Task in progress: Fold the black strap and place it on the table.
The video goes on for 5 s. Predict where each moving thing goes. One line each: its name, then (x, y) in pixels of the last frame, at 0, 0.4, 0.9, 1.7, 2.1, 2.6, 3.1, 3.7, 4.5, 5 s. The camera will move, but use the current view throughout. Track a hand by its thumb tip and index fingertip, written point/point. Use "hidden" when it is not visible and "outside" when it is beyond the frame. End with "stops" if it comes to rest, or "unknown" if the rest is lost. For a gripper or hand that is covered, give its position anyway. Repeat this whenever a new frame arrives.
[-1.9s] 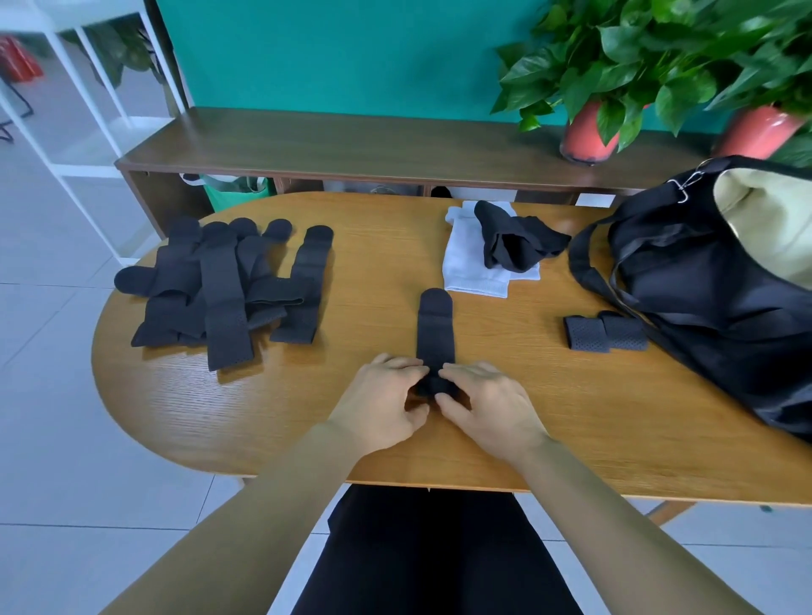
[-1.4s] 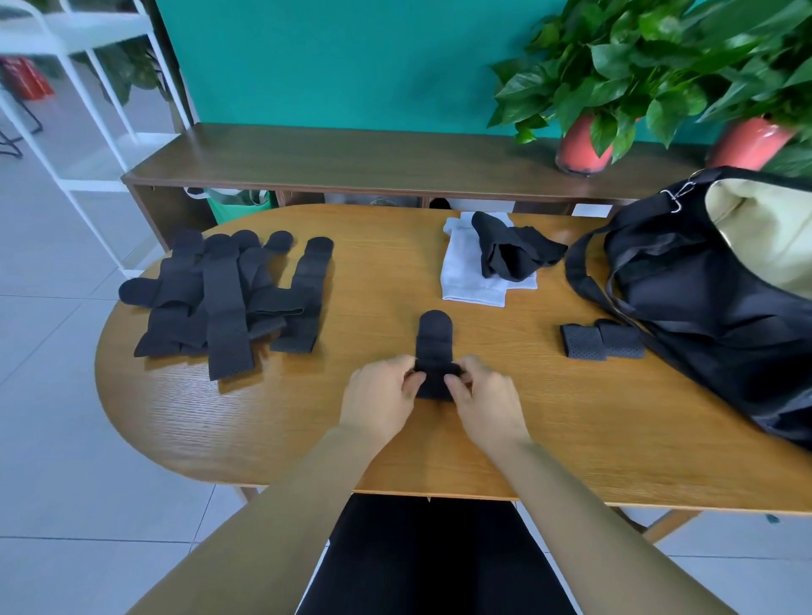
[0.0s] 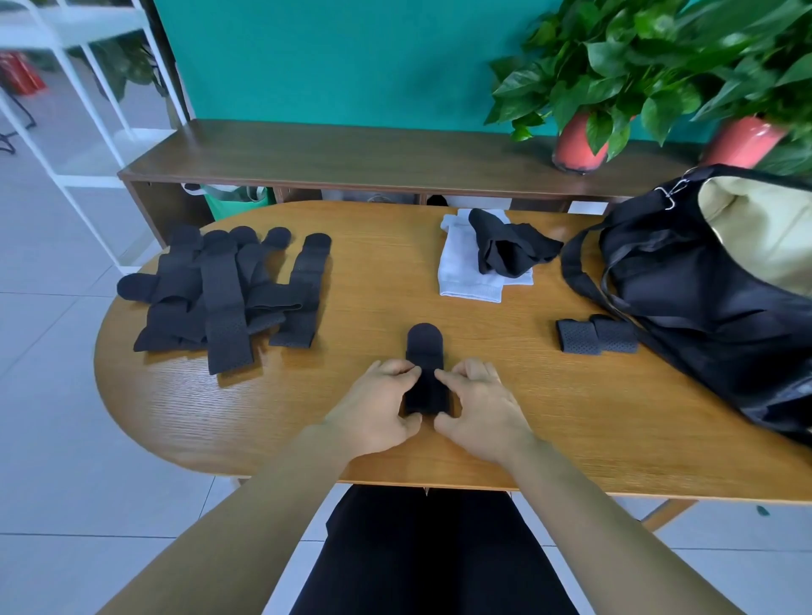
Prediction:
black strap: (425, 372) (423, 375) (426, 370) (422, 371) (430, 372) (508, 350) (533, 328) (540, 330) stops
black strap: (304, 290) (304, 290) (304, 290) (304, 290) (304, 290) (304, 290) (304, 290) (304, 290) (304, 286) (361, 297)
left hand: (422, 409)/(420, 357) (410, 406)/(420, 374) (410, 382)/(388, 402) (413, 371)/(405, 335) (409, 371)/(421, 358) (491, 364)/(502, 343) (519, 340)/(531, 323) (425, 335)/(443, 310) (260, 313)/(260, 290) (306, 323)/(305, 300)
right hand: (433, 409)/(434, 362) (435, 399)/(431, 374) (439, 376)/(440, 364) (437, 374)/(431, 360) (443, 374)/(440, 352) (529, 358)/(520, 348) (548, 375)/(545, 349) (522, 352)/(508, 329) (288, 352)/(283, 315) (353, 348)/(347, 326)

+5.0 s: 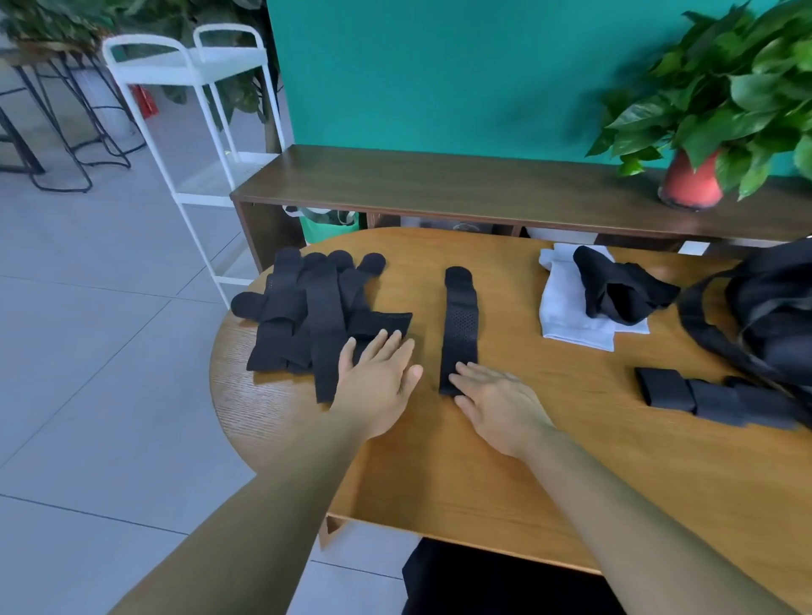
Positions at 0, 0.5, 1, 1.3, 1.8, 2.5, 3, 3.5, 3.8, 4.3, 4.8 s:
black strap: (459, 332) (526, 371) (535, 376) (529, 371) (520, 380) (511, 377) (520, 386) (514, 370) (514, 374) (514, 375) (522, 400)
left hand: (415, 360)/(410, 334) (504, 430)/(504, 394) (507, 461)/(529, 406) (537, 432)/(534, 412) (526, 411)/(508, 396) (521, 438)/(526, 411) (537, 443)/(530, 424) (506, 403)/(503, 398) (506, 400)/(492, 414) (515, 404)/(514, 391) (516, 455)/(524, 416)
right hand: (458, 390)/(449, 364) (533, 445)/(517, 412) (583, 475)/(562, 408) (559, 439)/(551, 409) (553, 416)/(556, 424) (550, 415)/(559, 423) (552, 454)/(538, 435) (548, 396)/(544, 399) (542, 395)/(541, 399) (541, 425)/(534, 414) (546, 458)/(533, 427)

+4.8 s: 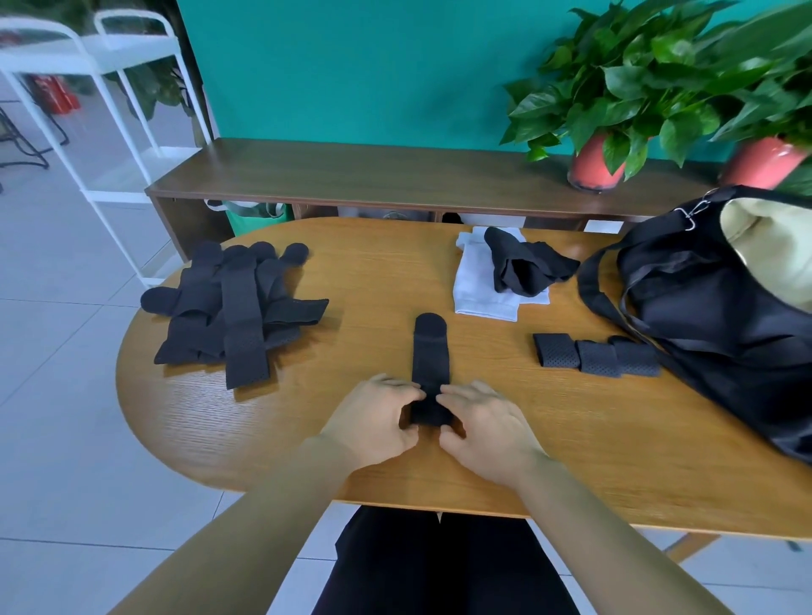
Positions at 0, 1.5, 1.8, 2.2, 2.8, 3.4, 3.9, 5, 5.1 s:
black strap: (430, 370) (429, 355) (430, 356) (431, 366) (436, 373) (437, 370) (434, 373) (563, 404) (586, 407)
left hand: (418, 419)/(428, 384) (423, 365)/(405, 359) (419, 369)/(417, 345) (431, 408)/(431, 361) (422, 390)/(415, 395) (424, 367)/(415, 375) (425, 363)/(410, 343) (540, 412)/(560, 392) (562, 418)/(586, 397)
right hand: (442, 418)/(434, 392) (447, 365)/(459, 360) (447, 366)/(457, 355) (449, 380)/(445, 370) (453, 392)/(445, 390) (454, 371)/(456, 380) (451, 366)/(458, 361) (583, 407)/(580, 393) (608, 412)/(604, 398)

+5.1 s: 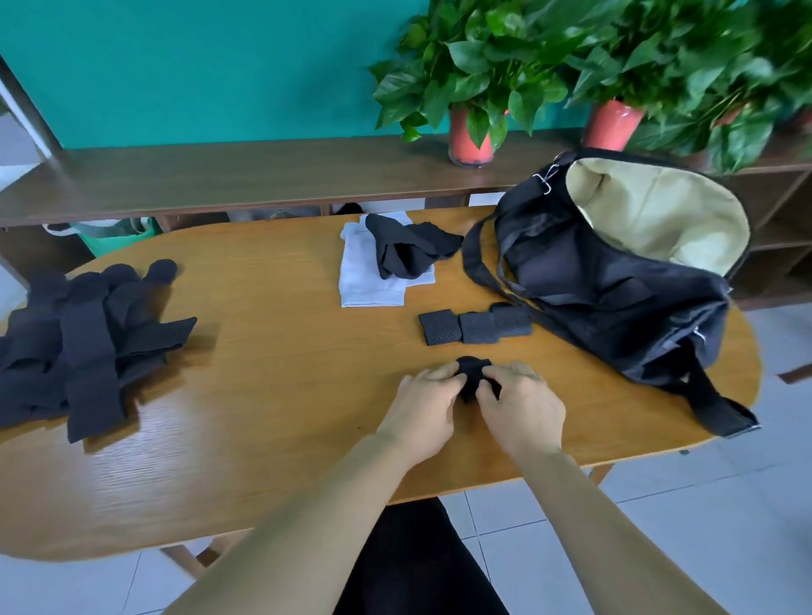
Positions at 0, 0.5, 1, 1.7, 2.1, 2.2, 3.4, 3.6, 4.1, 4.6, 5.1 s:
black strap: (472, 377) (527, 362) (530, 351) (539, 354) stops
black strap: (90, 359) (90, 359) (90, 359) (90, 359) (90, 359) (90, 359) (169, 351) (242, 355) (325, 376) (310, 381) (310, 369)
left hand: (446, 393)/(467, 367) (500, 385)/(526, 352) (498, 373)/(528, 334) (245, 359)/(270, 308) (91, 382)/(110, 338) (66, 384)/(82, 346) (50, 395)/(73, 340) (126, 383)/(152, 328) (259, 393)/(290, 343) (314, 431)/(319, 389) (310, 429)/(319, 397)
right hand: (486, 377)/(484, 365) (549, 363)/(544, 358) (552, 351)/(546, 348) (363, 345)/(358, 344) (195, 348)/(189, 335) (157, 347)/(154, 337) (164, 305)/(163, 280) (245, 313)/(248, 287) (339, 367)/(343, 337) (367, 406)/(331, 383) (341, 435)/(325, 399)

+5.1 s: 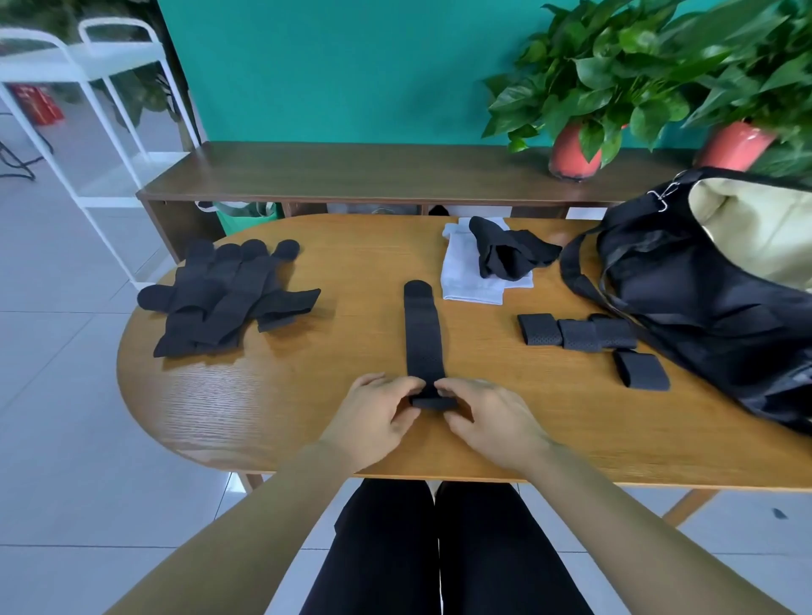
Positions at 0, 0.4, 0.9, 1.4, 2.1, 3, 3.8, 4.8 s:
black strap: (424, 347) (423, 338) (430, 341) (435, 344) (436, 344) (429, 340) (429, 364) (426, 352)
left hand: (420, 401)/(428, 374) (416, 370)/(412, 358) (420, 378)/(416, 346) (425, 391)/(426, 362) (427, 378)/(432, 378) (419, 366)/(412, 369) (428, 408)/(427, 374) (414, 362)/(401, 382)
right hand: (447, 411)/(433, 376) (441, 367)/(443, 367) (439, 375)/(453, 358) (446, 376)/(449, 356) (448, 391)/(450, 395) (446, 364)/(453, 362) (437, 408)/(440, 384) (444, 365)/(446, 357)

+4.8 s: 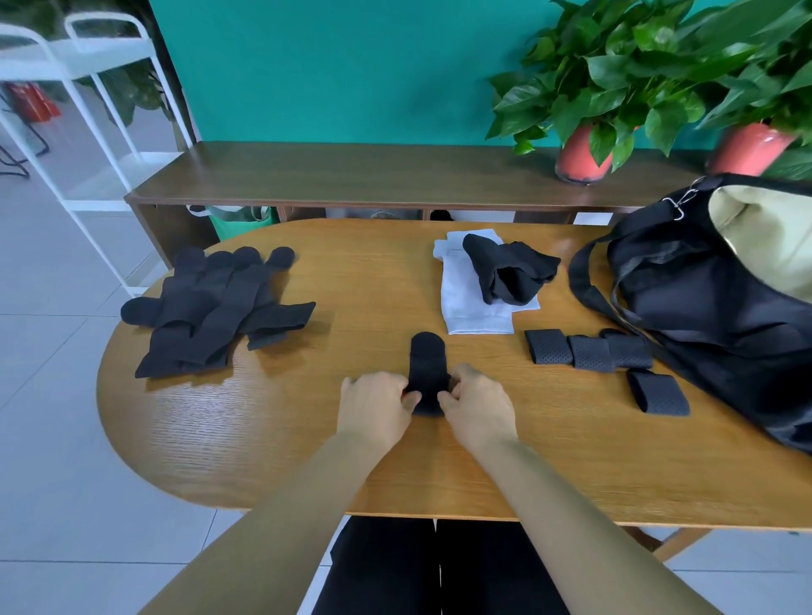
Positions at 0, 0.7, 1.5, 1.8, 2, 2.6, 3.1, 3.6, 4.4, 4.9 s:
black strap: (428, 374) (427, 373) (430, 367) (429, 363) (425, 366) (419, 380) (418, 382) (420, 384) (463, 395) (596, 392)
left hand: (415, 384)/(400, 406) (423, 405)/(431, 368) (420, 380)/(433, 368) (417, 378)/(430, 367) (414, 382)/(428, 369) (411, 388)/(405, 386) (401, 375)/(392, 402) (404, 383)/(413, 363) (451, 392)/(431, 362) (561, 398)/(574, 369)
right hand: (447, 388)/(449, 378) (439, 382)/(439, 371) (466, 353)/(469, 320) (476, 347)/(481, 316) (482, 350)/(475, 316) (438, 383)/(438, 395) (432, 379)/(438, 388) (431, 384)/(422, 371) (479, 398)/(484, 355) (620, 389)/(621, 356)

